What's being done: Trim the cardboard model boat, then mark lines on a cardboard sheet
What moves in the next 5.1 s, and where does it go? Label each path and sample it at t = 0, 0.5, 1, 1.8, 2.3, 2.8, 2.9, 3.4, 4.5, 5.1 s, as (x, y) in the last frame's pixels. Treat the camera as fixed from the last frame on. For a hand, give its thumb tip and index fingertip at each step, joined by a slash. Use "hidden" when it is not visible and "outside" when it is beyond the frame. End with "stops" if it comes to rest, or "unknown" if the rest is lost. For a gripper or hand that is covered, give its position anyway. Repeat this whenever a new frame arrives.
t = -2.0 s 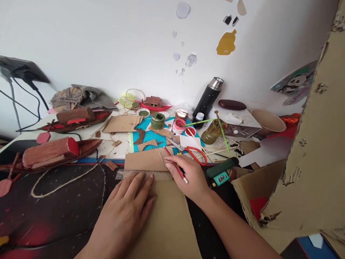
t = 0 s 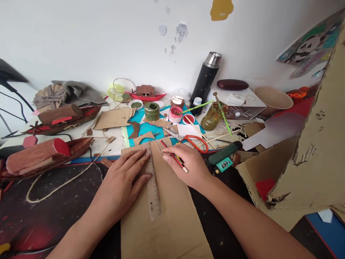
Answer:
clear plastic ruler: (152, 180) (153, 178) (152, 179) (153, 178) (153, 179) (154, 169) (150, 171) (150, 174) (145, 165) (145, 161)
left hand: (150, 173)/(151, 154) (149, 174)/(150, 154) (148, 173)/(148, 157) (150, 173)/(150, 157) (150, 173)/(150, 156) (143, 180)/(146, 166) (142, 185)/(144, 170) (149, 196)/(149, 175) (149, 192)/(147, 169) (146, 189)/(142, 170)

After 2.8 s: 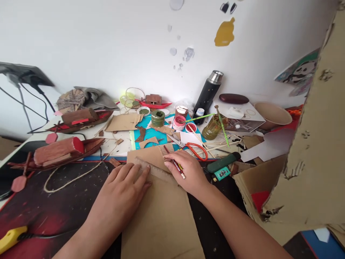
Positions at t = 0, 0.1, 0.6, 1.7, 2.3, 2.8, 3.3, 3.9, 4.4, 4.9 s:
clear plastic ruler: (156, 171) (152, 173) (152, 175) (148, 167) (149, 164) stops
left hand: (146, 181)/(149, 168) (144, 185)/(147, 171) (150, 196)/(151, 177) (150, 192)/(149, 171) (147, 190)/(145, 171) (147, 190)/(143, 170) (146, 190)/(143, 170) (148, 192)/(143, 170) stops

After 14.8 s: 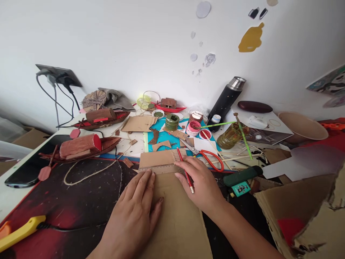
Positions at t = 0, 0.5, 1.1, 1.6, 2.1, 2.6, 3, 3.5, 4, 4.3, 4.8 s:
clear plastic ruler: (161, 169) (160, 168) (161, 172) (162, 166) (161, 158) stops
red and black pencil: (185, 170) (185, 171) (186, 171) (186, 172) (185, 168) (174, 162) (180, 159) stops
left hand: (161, 198)/(155, 174) (160, 198)/(155, 174) (160, 203)/(156, 177) (160, 195)/(154, 171) (162, 186)/(153, 163) stops
right hand: (178, 171)/(173, 165) (177, 171)/(173, 164) (178, 171)/(174, 166) (178, 172)/(174, 165) (178, 169)/(172, 162) (167, 164)/(162, 157) (172, 161)/(168, 154) stops

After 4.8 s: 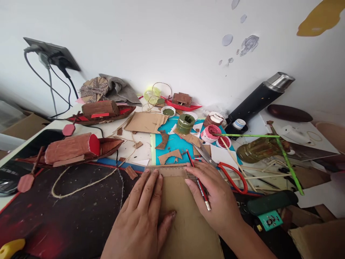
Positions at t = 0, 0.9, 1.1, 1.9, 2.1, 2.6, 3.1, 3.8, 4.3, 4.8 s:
red and black pencil: (198, 180) (197, 177) (197, 177) (194, 174) (194, 174) (200, 176) (196, 168) (181, 167) stops
right hand: (188, 178)/(183, 170) (189, 174)/(182, 168) (189, 174)/(182, 168) (188, 173)/(181, 166) (188, 172)/(181, 165) (194, 172)/(185, 165) (182, 156)/(179, 172) (171, 155)/(165, 166) stops

